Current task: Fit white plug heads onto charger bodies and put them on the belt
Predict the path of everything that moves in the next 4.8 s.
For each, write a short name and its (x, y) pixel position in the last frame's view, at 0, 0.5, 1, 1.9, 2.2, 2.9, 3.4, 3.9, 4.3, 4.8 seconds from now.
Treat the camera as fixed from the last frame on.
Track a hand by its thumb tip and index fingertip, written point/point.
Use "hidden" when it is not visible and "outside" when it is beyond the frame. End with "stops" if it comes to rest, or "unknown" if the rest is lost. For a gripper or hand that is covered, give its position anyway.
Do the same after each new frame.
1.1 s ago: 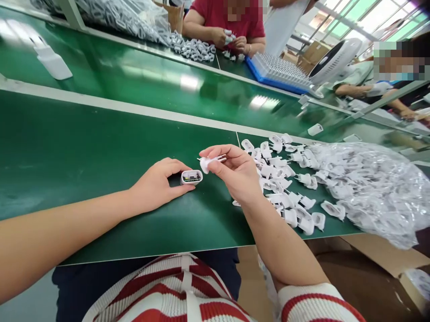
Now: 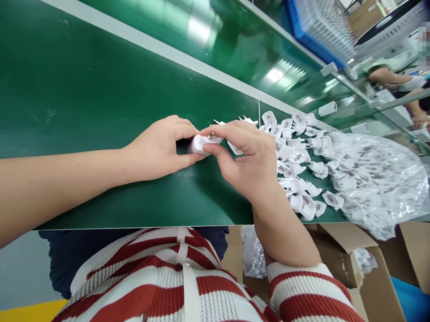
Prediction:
white charger body: (196, 147) (196, 146) (203, 143) (216, 138) (214, 144) (221, 126) hidden hidden hidden hidden
white two-pin plug head: (205, 142) (204, 141) (216, 138) (217, 113) (213, 126) (225, 96) hidden hidden hidden hidden
white charger body: (328, 109) (328, 109) (328, 109) (328, 109) (328, 109) (328, 109) (328, 109) (328, 109) (269, 60) (264, 37)
white two-pin plug head: hidden hidden (257, 119) (257, 119) (257, 119) (257, 119) (269, 117) (288, 115) (311, 112) (293, 110)
left hand: (208, 156)/(203, 149) (208, 156)/(202, 151) (212, 155)/(205, 147) (215, 126)/(204, 136) (214, 119)/(198, 148) (216, 131)/(195, 123) (193, 18)/outside (212, 0)/outside (274, 82)/(266, 54) (274, 50)/(271, 23)
right hand: (211, 140)/(201, 137) (210, 140)/(200, 142) (208, 141)/(195, 138) (208, 164)/(227, 118) (216, 162)/(225, 123) (209, 149)/(224, 109) (239, 134)/(232, 125) (244, 115)/(236, 124) (282, 114)/(278, 82) (268, 101)/(267, 89)

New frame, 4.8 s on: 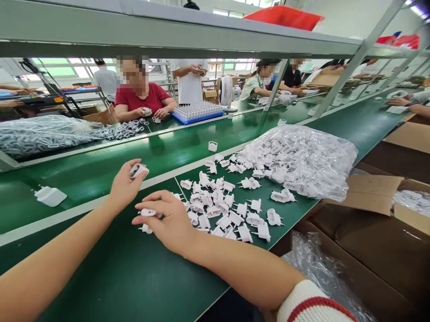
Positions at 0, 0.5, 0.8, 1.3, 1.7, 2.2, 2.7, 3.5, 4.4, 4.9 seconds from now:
white charger body: (138, 171) (122, 275) (122, 270) (120, 274) (120, 276) (114, 280) (118, 276) (83, 188) (43, 207) (43, 207)
white two-pin plug head: (147, 212) (140, 216) (122, 240) (117, 254) (119, 267) (120, 271) (128, 267) (79, 185) (30, 203) (30, 203)
white charger body: (213, 146) (213, 146) (213, 146) (213, 146) (213, 146) (213, 146) (213, 146) (213, 146) (134, 177) (127, 249)
white two-pin plug head: (146, 229) (146, 229) (146, 229) (146, 229) (146, 229) (146, 229) (146, 229) (140, 242) (131, 233) (106, 250)
left hand: (146, 172)/(140, 163) (148, 269)/(146, 244) (143, 270)/(143, 255) (142, 271)/(143, 258) (142, 272)/(144, 260) (141, 271)/(142, 263) (140, 270)/(140, 265) (99, 187)/(84, 190) (145, 180)/(138, 173) (142, 251)/(142, 230)
right hand: (134, 215)/(134, 208) (134, 210)/(141, 208) (119, 235)/(129, 231) (121, 258)/(126, 244) (130, 263)/(121, 260) (128, 265)/(122, 266) (132, 262)/(128, 265) (144, 247)/(142, 238) (141, 232)/(130, 231) (122, 230)/(133, 223)

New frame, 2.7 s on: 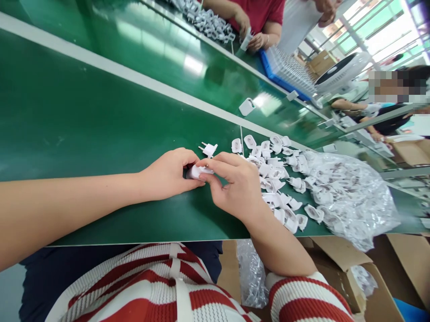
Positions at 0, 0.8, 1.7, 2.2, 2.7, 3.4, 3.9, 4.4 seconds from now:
white charger body: (193, 173) (166, 53) (113, 37) stops
white two-pin plug head: (202, 171) (160, 45) (105, 15) (105, 15) (105, 15) hidden hidden hidden
white charger body: (247, 106) (247, 106) (237, 88) (222, 159) (214, 160) (203, 161) (263, 162) (228, 73)
white two-pin plug head: (209, 149) (214, 158) (258, 149) (286, 151) (234, 150) (214, 157) (281, 159) (219, 62)
white two-pin plug head: hidden hidden hidden (255, 142) (255, 142) (255, 142) (255, 142) (246, 144)
left hand: (206, 181)/(199, 175) (186, 67)/(165, 56) (226, 102)/(218, 88) (209, 167)/(208, 149) (210, 171)/(206, 163) (210, 169)/(202, 167) (215, 169)/(207, 159) (199, 90)/(185, 80)
right hand: (207, 170)/(198, 169) (208, 165)/(206, 155) (229, 152)/(221, 143) (245, 138)/(233, 139) (215, 152)/(218, 146) (207, 156)/(205, 154) (207, 157)/(201, 153) (232, 152)/(242, 139)

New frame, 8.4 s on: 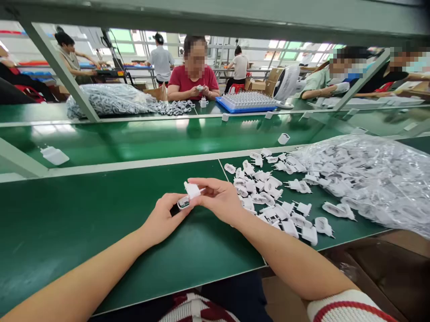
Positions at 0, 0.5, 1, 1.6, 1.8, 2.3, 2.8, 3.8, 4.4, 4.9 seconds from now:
white charger body: (184, 203) (169, 203) (167, 204) (162, 210) (163, 209) (162, 210) (164, 209) (184, 204) (142, 148) (131, 150)
white two-pin plug head: (192, 190) (177, 188) (173, 191) (169, 205) (167, 204) (165, 206) (169, 205) (184, 196) (138, 143) (125, 145)
white charger body: (284, 139) (284, 139) (284, 139) (284, 139) (284, 139) (284, 139) (284, 139) (284, 139) (284, 139) (205, 144)
white two-pin plug head: (230, 168) (230, 168) (230, 168) (230, 168) (230, 168) (230, 168) (230, 168) (230, 168) (215, 177) (214, 173)
left hand: (191, 208)/(190, 200) (188, 209)/(189, 201) (189, 208)/(189, 202) (188, 210)/(191, 204) (189, 210)/(190, 204) (189, 210)/(190, 205) (190, 210)/(191, 205) (190, 205)/(189, 194) (148, 149)/(140, 148) (212, 147)/(205, 143)
right hand: (188, 204)/(188, 182) (192, 185)/(190, 176) (192, 185)/(195, 184) (187, 202)/(181, 200) (189, 199)/(182, 197) (188, 199)/(181, 201) (188, 198)/(184, 203) (200, 185)/(200, 168) (219, 179)/(212, 175) (210, 172)/(211, 165)

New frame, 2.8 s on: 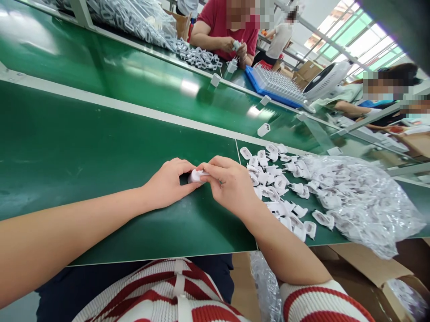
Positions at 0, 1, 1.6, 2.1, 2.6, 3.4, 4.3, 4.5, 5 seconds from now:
white charger body: (193, 177) (213, 177) (157, 88) (152, 82) stops
white two-pin plug head: (199, 174) (213, 168) (152, 80) (143, 70) (143, 70) (143, 70) (143, 70) (143, 70) hidden
white charger body: (263, 130) (263, 130) (263, 130) (249, 113) (234, 155) (206, 177) (207, 177) (202, 177) (198, 178)
white two-pin plug head: (245, 153) (245, 153) (229, 156) (232, 151) (233, 154) (216, 171) (210, 167) (206, 173) (205, 175)
left hand: (204, 184)/(203, 178) (207, 179)/(203, 166) (161, 94)/(150, 90) (234, 121)/(227, 114) (216, 159)/(209, 151) (210, 185)/(208, 177) (209, 184)/(204, 180) stops
right hand: (207, 171)/(198, 174) (222, 160)/(226, 141) (236, 160)/(228, 153) (234, 149)/(235, 141) (229, 167)/(225, 143) (217, 180)/(213, 165) (213, 169)/(209, 166) (210, 172)/(207, 171) (210, 173)/(204, 173)

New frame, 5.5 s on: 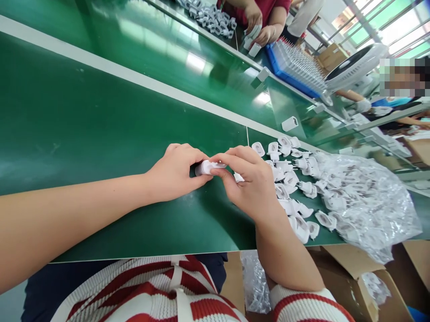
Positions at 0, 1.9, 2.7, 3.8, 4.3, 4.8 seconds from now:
white charger body: (202, 169) (171, 53) stops
white two-pin plug head: (210, 165) (168, 35) stops
white charger body: (290, 123) (290, 123) hidden (206, 165) (203, 166) (202, 168)
white two-pin plug head: hidden (253, 141) (314, 136) (223, 158) (227, 153) (215, 157)
left hand: (214, 175)/(209, 172) (222, 91)/(219, 58) unknown
right hand: (219, 164)/(210, 163) (240, 146)/(239, 127) (274, 131)/(275, 123) (218, 164)/(226, 149) (227, 153)/(226, 144) (216, 157)/(216, 150)

